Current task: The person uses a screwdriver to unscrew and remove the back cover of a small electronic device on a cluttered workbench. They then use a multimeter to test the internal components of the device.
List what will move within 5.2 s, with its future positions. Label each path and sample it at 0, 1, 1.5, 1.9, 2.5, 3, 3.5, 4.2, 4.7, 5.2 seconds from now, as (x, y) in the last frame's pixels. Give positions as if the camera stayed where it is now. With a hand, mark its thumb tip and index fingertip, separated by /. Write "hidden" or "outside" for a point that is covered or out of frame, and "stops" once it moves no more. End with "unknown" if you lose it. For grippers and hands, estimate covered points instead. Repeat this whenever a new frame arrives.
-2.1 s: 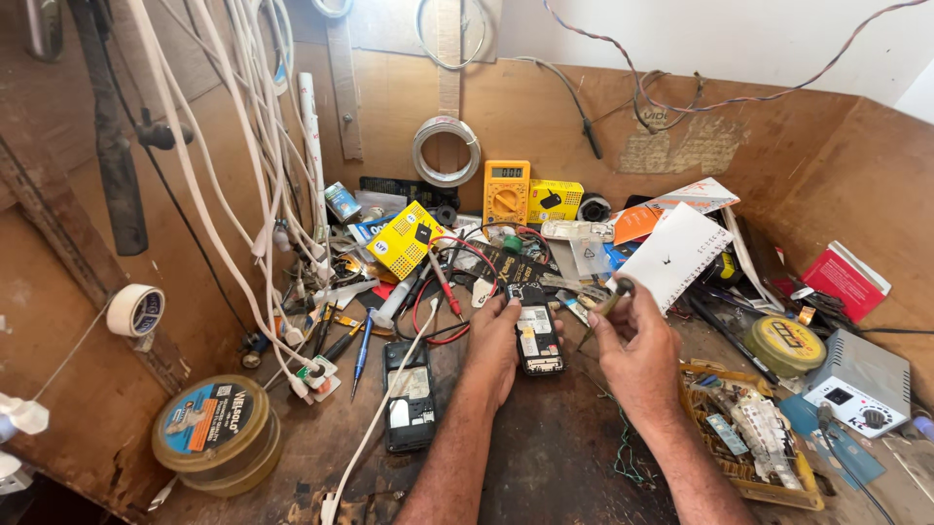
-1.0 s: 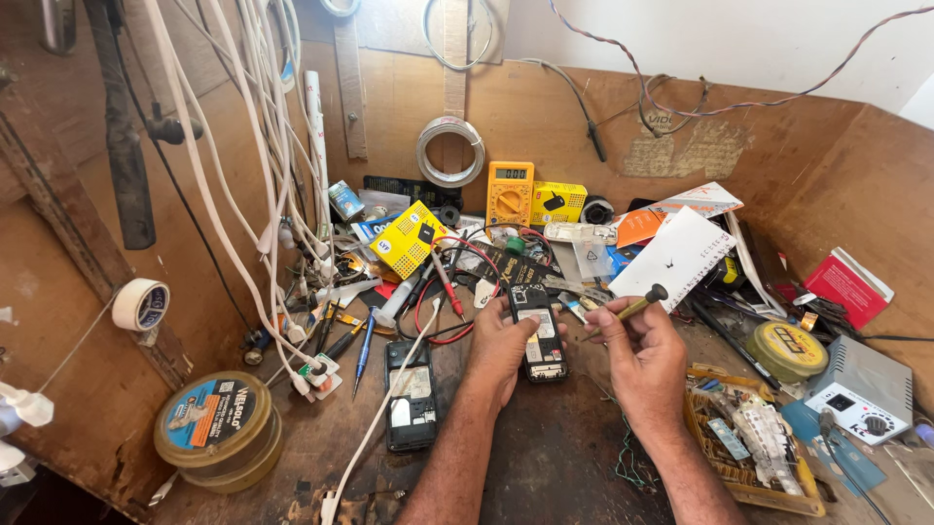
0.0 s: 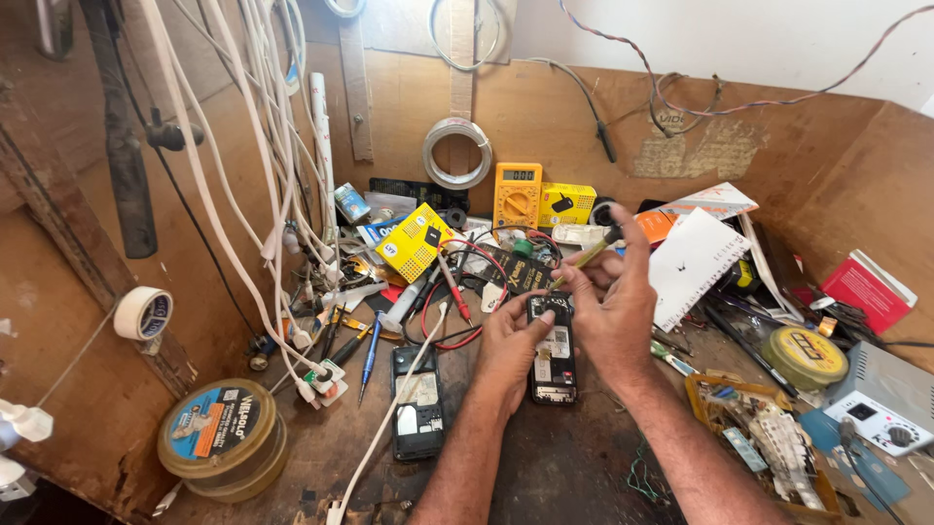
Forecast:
black mobile phone with exposed back and white labels: (552, 350) (553, 367) (552, 369) (550, 370) (551, 371) (554, 365) (558, 362) (559, 369) (558, 367) (553, 362)
small yellow screwdriver with black cap: (582, 260) (558, 276) (561, 280) (557, 280) (565, 278) (563, 272) (578, 294) (573, 307) (572, 291) (567, 272)
left hand: (552, 316)/(552, 294) (559, 321)/(561, 305) (560, 326)/(563, 310) (561, 324)/(562, 309) (559, 328)/(562, 314) (562, 328)/(567, 316) (568, 327)/(573, 325) (570, 334)/(572, 337) (570, 330)/(573, 334) (559, 324)/(568, 322)
right hand: (569, 268)/(614, 212) (544, 283)/(571, 235) (550, 288)/(573, 243) (543, 293)/(572, 245) (550, 289)/(577, 239) (550, 286)/(569, 237) (585, 288)/(604, 282) (581, 315)/(585, 301) (575, 291)/(575, 285) (551, 275)/(576, 237)

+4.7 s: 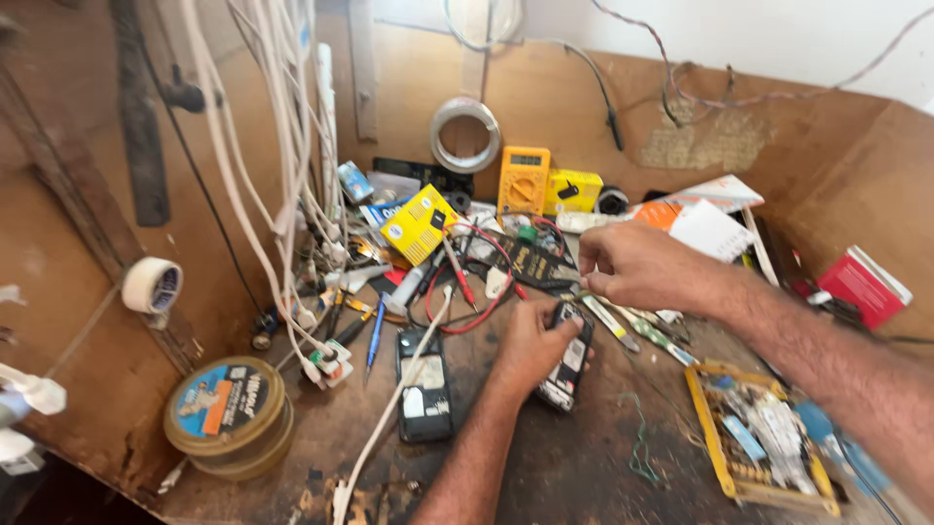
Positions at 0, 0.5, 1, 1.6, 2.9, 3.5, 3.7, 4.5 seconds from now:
small yellow screwdriver with black cap: (587, 281) (586, 262) (582, 267) (587, 264) (576, 263) (585, 260) (580, 257) (589, 262)
left hand: (580, 321)/(583, 324) (571, 314)/(579, 312) (569, 319)/(574, 313) stops
right hand: (590, 282)/(590, 276) (570, 264)/(598, 226) (576, 272)/(599, 222) (578, 268)/(603, 221) (577, 254)/(593, 214) (591, 254)/(608, 209) (565, 269)/(593, 217) (580, 271)/(616, 217)

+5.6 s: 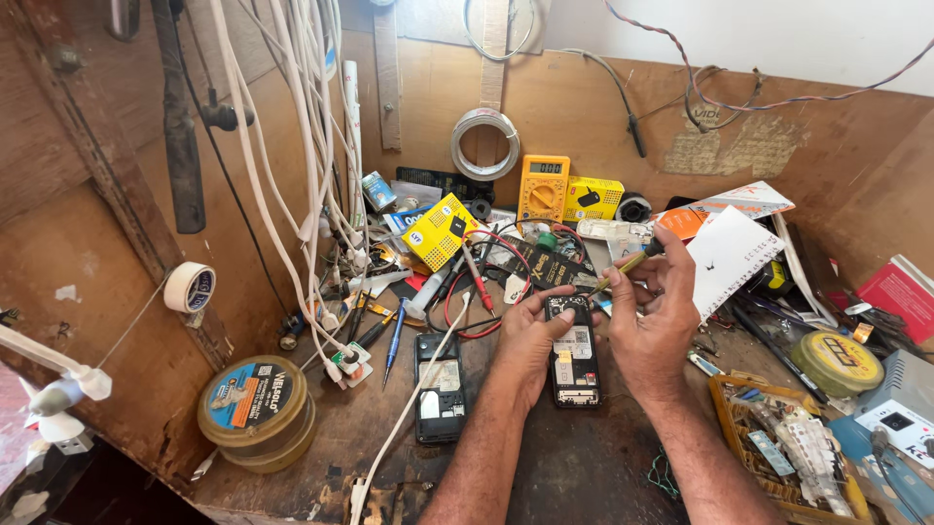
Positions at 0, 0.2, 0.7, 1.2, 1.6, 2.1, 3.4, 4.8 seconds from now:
small yellow screwdriver with black cap: (623, 268) (619, 271) (606, 270) (604, 276) (608, 275) (611, 279) (612, 277) (597, 289)
right hand: (615, 273)/(657, 229) (610, 275)/(649, 231) (591, 280)/(617, 228) (590, 288)/(615, 239) (587, 284)/(622, 237) (594, 289)/(626, 239) (591, 286)/(628, 234) (602, 304)/(594, 290)

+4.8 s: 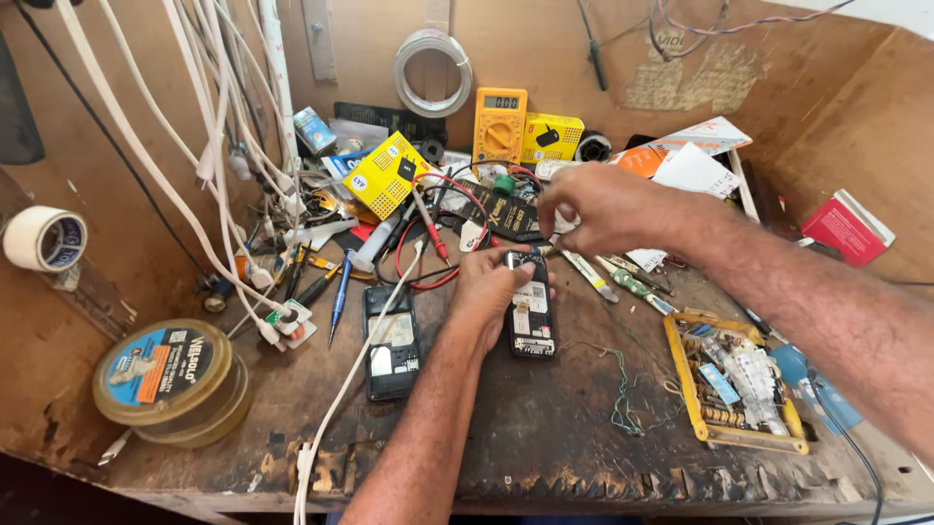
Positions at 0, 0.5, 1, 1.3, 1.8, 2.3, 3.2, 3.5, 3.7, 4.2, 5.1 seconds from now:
small yellow screwdriver with black cap: (558, 233) (564, 213) (574, 213) (573, 212) (571, 210) (573, 216) (575, 224) (573, 226) (577, 219) (580, 215) (571, 240)
right hand: (562, 250)/(554, 235) (546, 206)/(581, 168) (557, 217)/(589, 168) (561, 227)/(594, 171) (560, 211)/(586, 168) (556, 211)/(582, 170) (581, 207)/(599, 167) (578, 208)/(602, 168) (579, 210)/(618, 160) (566, 209)/(603, 163) (581, 212)/(584, 193)

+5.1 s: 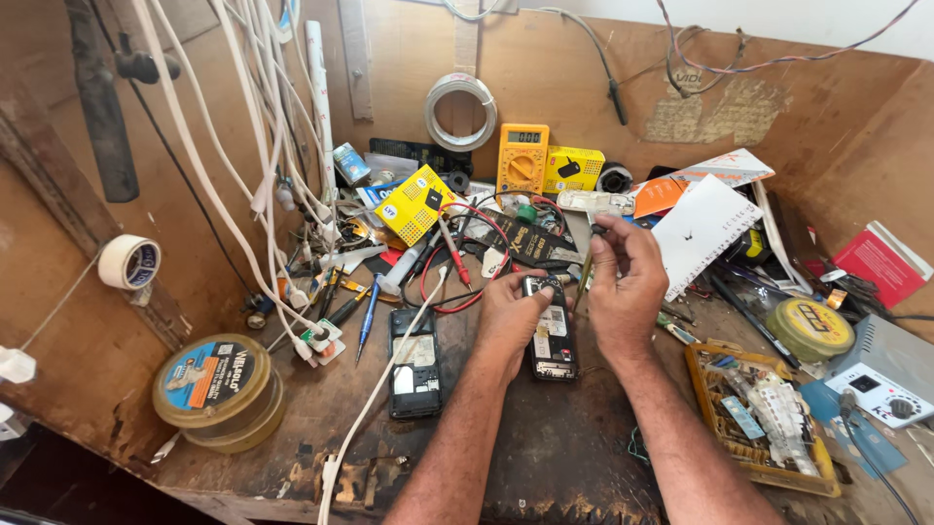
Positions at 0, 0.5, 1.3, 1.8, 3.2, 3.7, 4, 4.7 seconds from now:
black mobile phone with exposed back and white labels: (550, 328) (545, 315) (585, 279) (580, 282) (538, 281) (516, 266) (517, 267) (534, 279)
small yellow screwdriver with black cap: (587, 267) (618, 259) (643, 257) (643, 260) (628, 260) (626, 275) (583, 361) (608, 298)
left hand: (552, 289)/(549, 273) (532, 258)/(547, 272) (596, 295)/(584, 284) (592, 300)/(575, 285) (521, 245)/(552, 254) (483, 233)/(527, 225) (482, 240)/(525, 233) (501, 252)/(534, 247)
right hand: (597, 240)/(599, 222) (625, 242)/(656, 220) (647, 239)/(683, 220) (650, 239)/(685, 222) (633, 241)/(656, 216) (594, 282)/(598, 285) (554, 406)/(577, 383) (588, 309)/(602, 306)

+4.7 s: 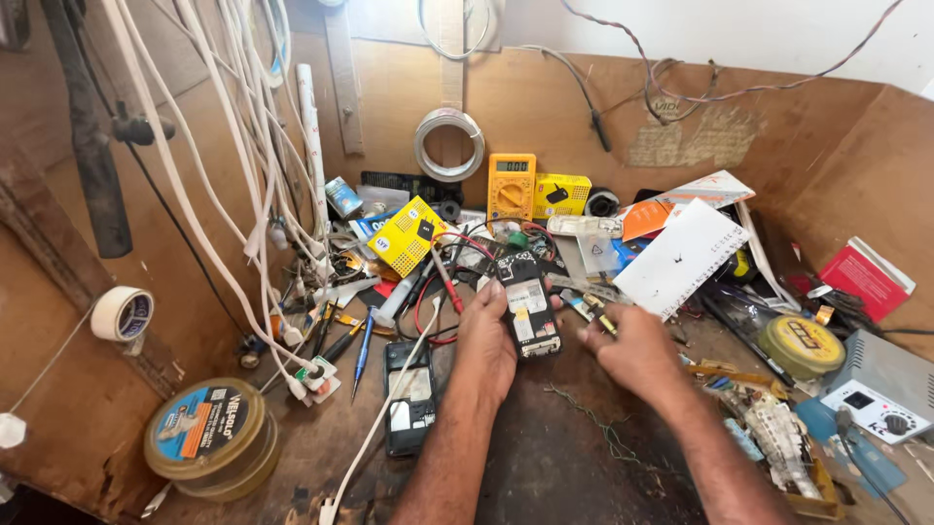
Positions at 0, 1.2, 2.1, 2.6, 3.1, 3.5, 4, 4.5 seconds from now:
small yellow screwdriver with black cap: (603, 321) (573, 312) (600, 321) (604, 308) (605, 313) (599, 315) (594, 315) (590, 318)
left hand: (494, 279)/(527, 272) (537, 298)/(523, 272) (509, 294)/(524, 274) (507, 296)/(520, 271) (494, 294)/(509, 272) (519, 309)/(505, 276) stops
right hand: (584, 332)/(597, 328) (562, 319)/(571, 317) (582, 331)/(594, 332) (577, 304)/(577, 310) (580, 311)/(577, 317) (576, 319)/(572, 317) (569, 323)/(565, 330) (563, 325)/(561, 325)

